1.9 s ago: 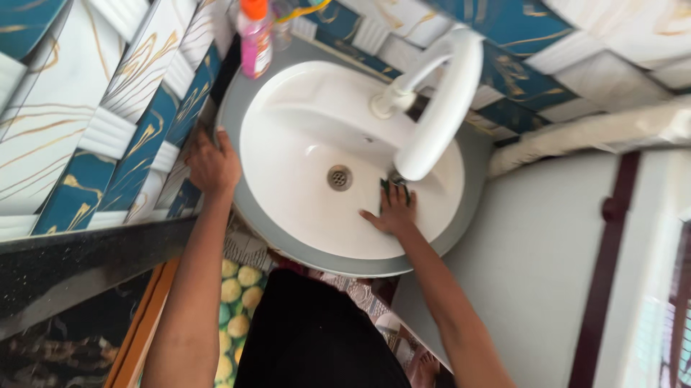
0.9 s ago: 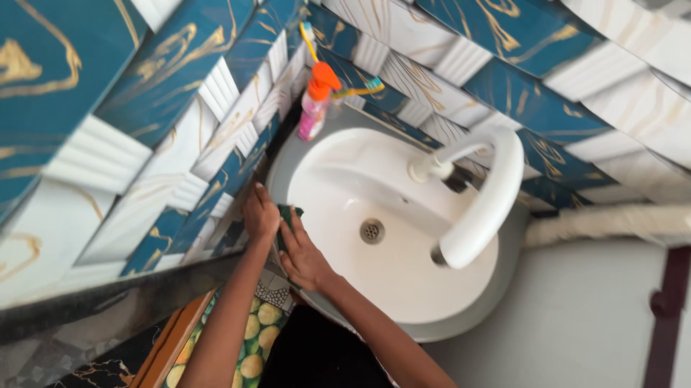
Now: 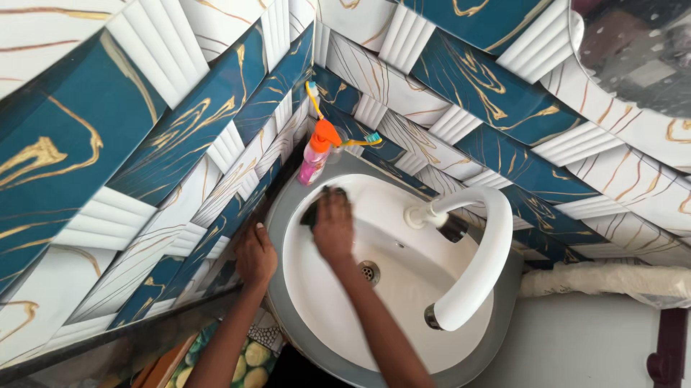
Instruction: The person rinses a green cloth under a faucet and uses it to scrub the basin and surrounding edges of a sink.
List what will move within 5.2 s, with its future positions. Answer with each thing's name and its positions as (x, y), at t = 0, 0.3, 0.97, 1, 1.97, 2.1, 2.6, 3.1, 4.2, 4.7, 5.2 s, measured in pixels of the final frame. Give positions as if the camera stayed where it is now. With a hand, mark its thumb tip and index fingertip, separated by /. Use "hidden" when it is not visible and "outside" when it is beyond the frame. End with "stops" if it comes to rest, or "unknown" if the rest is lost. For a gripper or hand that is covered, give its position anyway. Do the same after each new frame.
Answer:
dark green cloth: (317, 211) (315, 198) (369, 353) (385, 357) (461, 248) (454, 245) (478, 306) (462, 262) stops
left hand: (260, 222)/(255, 218) (260, 221)/(257, 218) (261, 223)/(237, 214) (265, 224)/(237, 213) (282, 225)/(255, 220) stops
right hand: (320, 216)/(327, 190) (315, 211)/(326, 183) (359, 371)/(350, 336) (370, 379)/(366, 343) (438, 242)/(441, 230) (425, 238)/(429, 224) (460, 308)/(471, 287) (443, 250)/(447, 233) (450, 279)/(463, 257) (435, 272)/(458, 254) (433, 273)/(458, 254)

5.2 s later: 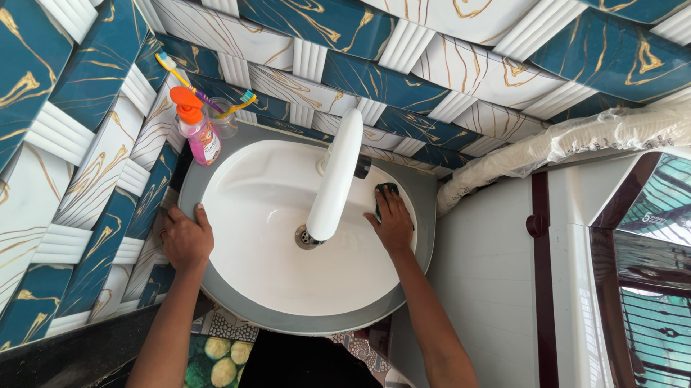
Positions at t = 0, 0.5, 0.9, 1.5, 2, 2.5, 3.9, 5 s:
right hand: (362, 214)/(377, 190) (361, 214)/(378, 191) (362, 214)/(378, 191) (362, 213)/(377, 191) (361, 212)/(376, 190) (361, 213)/(376, 191) (362, 215)/(378, 192) (364, 205)/(355, 190)

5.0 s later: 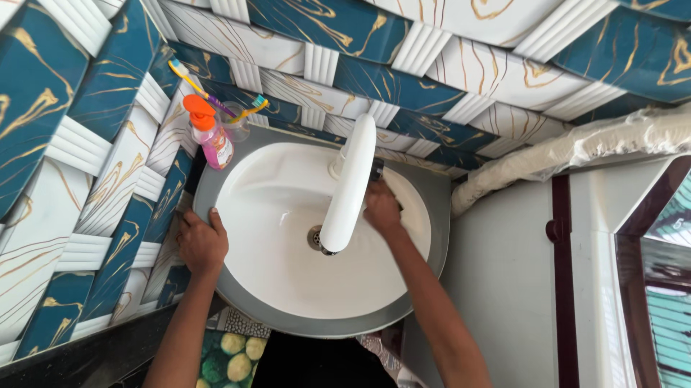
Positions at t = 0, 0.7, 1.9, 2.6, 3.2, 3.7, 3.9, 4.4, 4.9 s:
dark green cloth: (390, 200) hidden (397, 191) (406, 207) (400, 200) (441, 181) (446, 186) (429, 245) (320, 321)
left hand: (215, 211)/(190, 214) (215, 213)/(190, 217) (215, 213)/(190, 214) (216, 213)/(190, 216) (212, 215)/(188, 219) (213, 216)/(188, 222) (214, 215)/(188, 221) (215, 225)/(179, 223) (215, 229)/(180, 222)
right hand: (376, 205)/(366, 189) (374, 205)/(370, 190) (390, 217)/(394, 185) (403, 233)/(400, 200) (405, 218)/(392, 189) (434, 197)/(433, 175) (435, 199)/(441, 178) (422, 261)/(421, 240) (313, 342)/(305, 317)

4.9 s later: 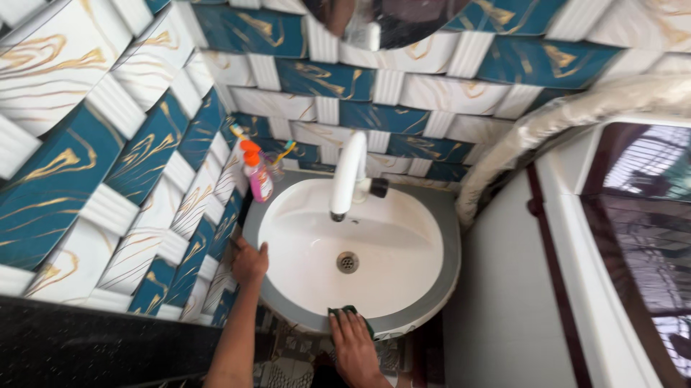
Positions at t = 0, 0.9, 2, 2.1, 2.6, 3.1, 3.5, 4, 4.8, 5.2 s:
dark green cloth: (350, 319) (290, 234) (353, 316) (378, 332) (333, 312) (286, 277) (363, 324) (312, 270) (290, 209) (300, 248)
left hand: (266, 244)/(240, 239) (248, 245)/(271, 242) (277, 244)/(257, 235) (277, 238)/(258, 231) (265, 224)/(252, 223) (264, 228)/(251, 223) (265, 227)/(251, 226) (266, 228)/(251, 227) (267, 225)/(251, 225) (271, 224)/(252, 225)
right hand: (344, 339)/(336, 314) (271, 262)/(275, 238) (360, 336)/(349, 314) (381, 343)/(371, 320) (328, 327)/(323, 304) (281, 300)/(280, 272) (368, 327)/(365, 302) (326, 276)/(308, 257) (287, 227)/(275, 207) (306, 268)/(288, 246)

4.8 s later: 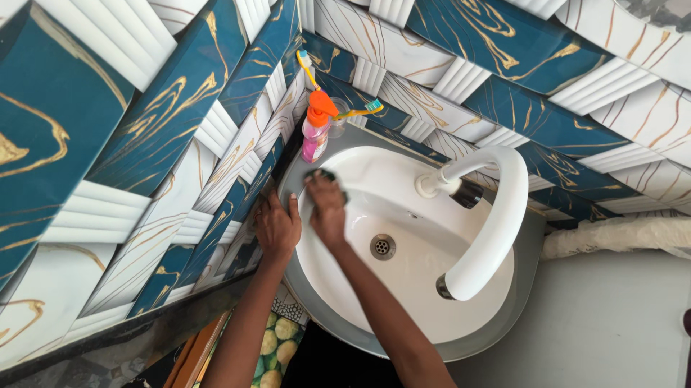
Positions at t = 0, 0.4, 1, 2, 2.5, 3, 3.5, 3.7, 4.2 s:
dark green cloth: (326, 183) (324, 225) (353, 204) (424, 304) (386, 267) (368, 328) outside (513, 291) (360, 316)
right hand: (318, 205)/(309, 177) (326, 248)/(311, 221) (361, 227)/(351, 205) (431, 318)/(413, 311) (391, 289)/(374, 256) (392, 342)/(360, 328) outside/(533, 367) (530, 315)/(515, 287) (380, 327)/(358, 308)

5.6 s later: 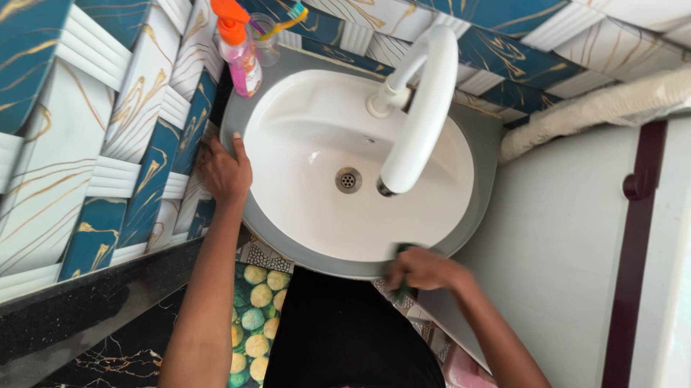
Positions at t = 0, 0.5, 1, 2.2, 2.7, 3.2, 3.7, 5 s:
dark green cloth: (402, 269) (486, 260) (480, 252) (480, 284) (444, 286) (430, 283) (435, 265) hidden
right hand: (398, 285)/(403, 290) (505, 274)/(493, 253) (496, 259)/(497, 230) (496, 288)/(529, 253) (462, 291)/(467, 256) (442, 278)/(442, 254) (444, 257)/(448, 239) (435, 140)/(435, 116)

